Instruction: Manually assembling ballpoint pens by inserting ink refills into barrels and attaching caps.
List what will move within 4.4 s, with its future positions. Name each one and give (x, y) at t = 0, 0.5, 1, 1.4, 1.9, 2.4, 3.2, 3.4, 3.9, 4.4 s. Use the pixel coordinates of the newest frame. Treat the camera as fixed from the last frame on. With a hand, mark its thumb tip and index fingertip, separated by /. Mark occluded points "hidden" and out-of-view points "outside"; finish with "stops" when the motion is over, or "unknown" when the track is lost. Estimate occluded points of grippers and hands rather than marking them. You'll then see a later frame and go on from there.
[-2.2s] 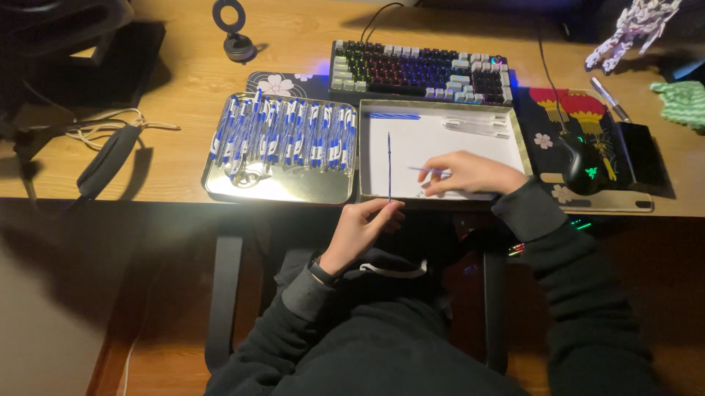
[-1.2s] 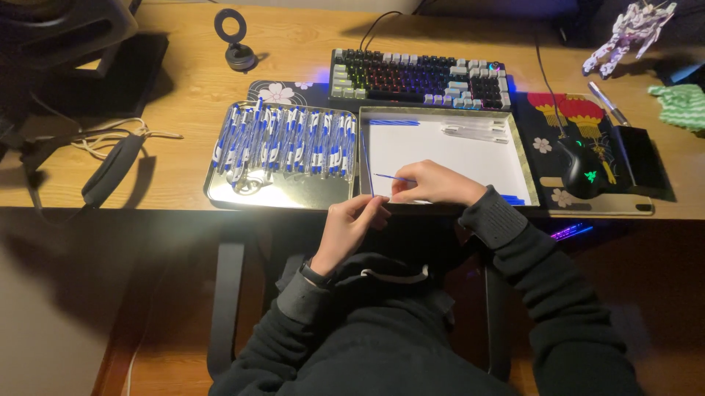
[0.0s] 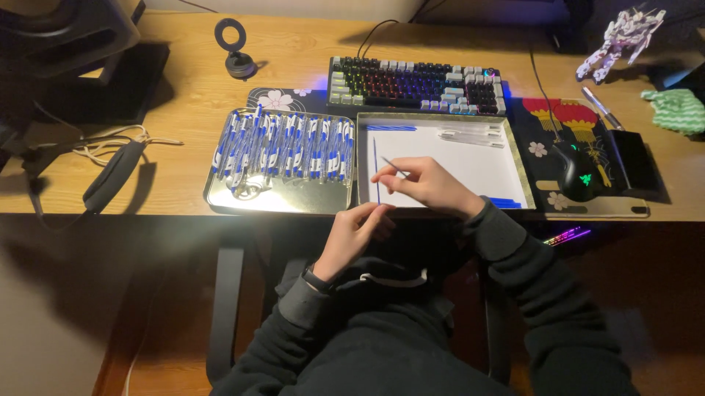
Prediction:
blue ink refill: (376, 172) (382, 150) (392, 132) (387, 129) (384, 127) hidden hidden hidden hidden hidden
thin blue refill rod: (401, 172) (403, 155) hidden hidden hidden hidden (413, 149) (419, 150) (422, 150) (443, 203)
clear pen barrel with white clip: (252, 139) (252, 139) (252, 139) (252, 139) (252, 139) (252, 139) (254, 142) (254, 143) (253, 142) (400, 210)
left hand: (385, 207)/(396, 210) (382, 210)/(392, 196) (388, 217)/(396, 198) (389, 218)/(396, 197) (390, 219)/(396, 198) (316, 176)/(322, 165) (259, 161)/(259, 155) (248, 163)/(251, 150) (253, 165)/(254, 141) (392, 223)/(402, 199)
right hand: (382, 178)/(375, 178) (380, 160)/(378, 150) (401, 133)/(402, 134) (391, 131)/(395, 129) (387, 131)/(392, 128) (384, 127)/(393, 130) (407, 152)/(403, 159) (412, 153)/(410, 165) (416, 154)/(414, 171) (417, 200)/(410, 196)

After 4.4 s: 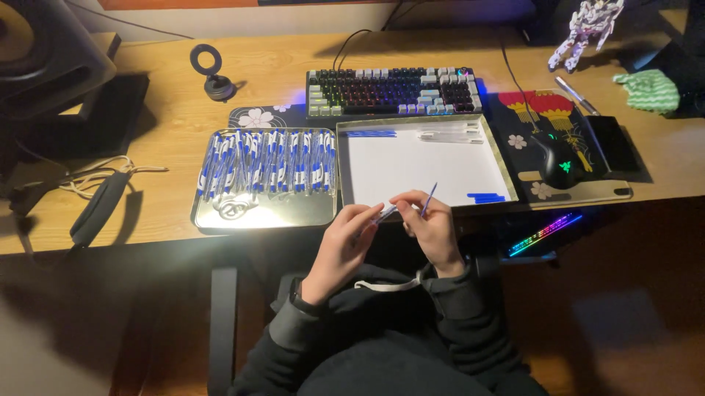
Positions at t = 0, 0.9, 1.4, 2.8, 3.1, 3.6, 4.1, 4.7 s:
thin blue refill rod: (426, 204) (441, 197) (410, 237) (423, 225) (435, 222) (501, 180) (496, 175) (491, 171)
clear pen barrel with white clip: (382, 215) (359, 214) (364, 214) (384, 228) (396, 236) (391, 230) stops
blue pen push button: hidden (323, 199) (337, 201) (391, 221) (401, 224) (471, 170) hidden hidden
left hand: (377, 228)/(384, 204) (349, 207)/(349, 198) (367, 211)/(364, 207) (392, 238)/(385, 228) (397, 243)/(401, 239) (392, 240)/(396, 235) stops
right hand: (401, 203)/(394, 200) (426, 195)/(402, 196) (379, 223)/(367, 220) (392, 220)/(387, 217) (405, 216)/(398, 218) (470, 172)/(467, 161) (490, 181)/(484, 176) (492, 177)/(481, 172)

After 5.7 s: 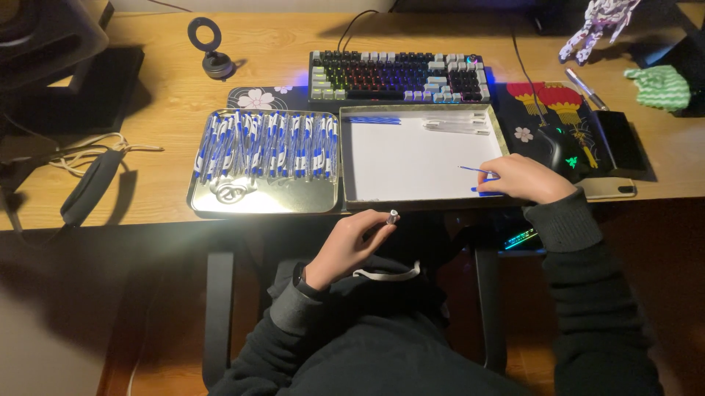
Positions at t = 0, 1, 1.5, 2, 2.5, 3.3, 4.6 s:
thin blue refill rod: (483, 171) (476, 171) (475, 172) (485, 144) (413, 208) (411, 173) hidden
clear pen barrel with white clip: (392, 218) (393, 218) (394, 220) (380, 211) (372, 207) (395, 180) (470, 98)
left hand: (391, 228)/(396, 222) (391, 228)/(397, 224) (392, 230)/(397, 224) (383, 223)/(385, 197) (353, 195)/(350, 184) (379, 212)/(386, 210) (376, 207)/(386, 211)
right hand: (477, 189)/(482, 189) (479, 179)/(477, 176) (476, 177)/(473, 176) (479, 149)/(464, 140) (403, 224)/(393, 212) (390, 184)/(388, 174) (479, 115)/(473, 100)

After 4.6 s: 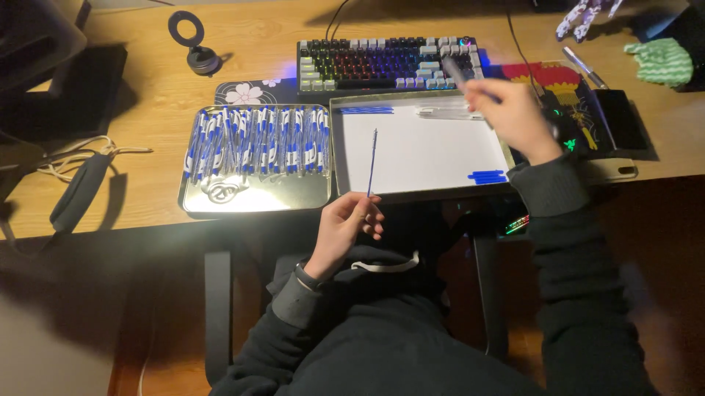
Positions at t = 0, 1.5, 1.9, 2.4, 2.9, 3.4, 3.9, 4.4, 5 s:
thin blue refill rod: hidden (459, 112) (459, 105) (419, 129) hidden hidden hidden hidden hidden
clear pen barrel with white clip: (460, 81) (442, 113) (444, 120) (444, 123) (444, 129) stops
blue ink refill: (372, 164) (369, 162) (372, 162) (378, 170) (424, 218) (353, 163) (374, 122) (366, 114) (364, 111)
small metal spring: hidden hidden hidden (384, 142) (368, 144) (355, 188) stops
left hand: (368, 199)/(379, 203) (363, 197)/(374, 199) (364, 197)/(375, 199) (369, 199)/(379, 200) (401, 240)/(407, 241) (364, 197)/(376, 202) (359, 195)/(378, 193) (361, 197)/(380, 198) (363, 201)/(382, 204)
right hand: (471, 100)/(464, 84) (453, 128)/(456, 118) (447, 113)/(445, 110) (390, 144)/(382, 132) (378, 137)/(374, 136) (369, 163)/(355, 166) (378, 128)/(383, 128) (374, 116)/(380, 112) (372, 110)/(374, 107)

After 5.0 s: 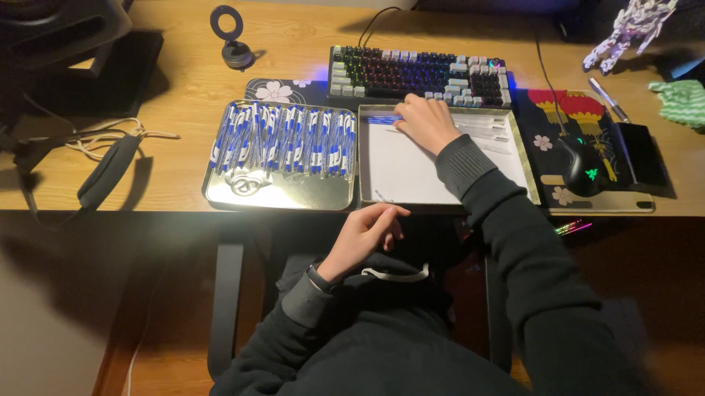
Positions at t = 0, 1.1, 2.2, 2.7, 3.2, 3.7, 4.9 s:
thin blue refill rod: hidden (437, 154) (445, 152) (496, 178) (467, 190) (451, 198) (432, 229)
clear pen barrel with white clip: hidden (284, 148) (331, 192) (419, 217) (433, 227) (384, 194) (389, 209)
blue pen push button: hidden hidden hidden hidden (421, 236) (395, 179) (369, 184)
left hand: (390, 209)/(408, 214) (299, 173)/(300, 164) (310, 179)/(303, 167) (406, 225)/(397, 218) (420, 243)/(423, 233) (374, 198)/(390, 193) (382, 200)/(379, 189)
right hand: (400, 121)/(401, 118) (430, 142)/(424, 164) (440, 141)/(423, 152) (480, 176)/(451, 191) (453, 189)/(422, 202) (440, 185)/(423, 185) (410, 211)/(391, 203)

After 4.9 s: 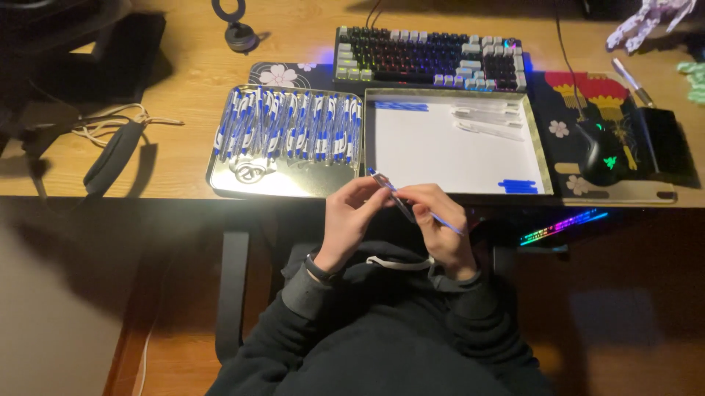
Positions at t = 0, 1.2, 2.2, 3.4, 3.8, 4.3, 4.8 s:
thin blue refill rod: (438, 219) (441, 201) (545, 195) (485, 210) (451, 184) (523, 91) (502, 126)
clear pen barrel with white clip: (394, 197) (408, 206) (419, 213) (431, 204) (436, 183) (494, 91) (484, 121)
blue pen push button: (373, 172) (415, 200) (515, 186) stops
left hand: (387, 188)/(384, 177) (414, 217)/(406, 205) (414, 226)/(420, 221) (409, 208)/(415, 197) (426, 222)/(434, 228) stops
right hand: (416, 200)/(397, 192) (411, 200)/(408, 195) (530, 189)/(526, 183) (465, 214)/(462, 202) (430, 185)/(430, 183) (498, 87)/(489, 89) (494, 129)/(495, 128)

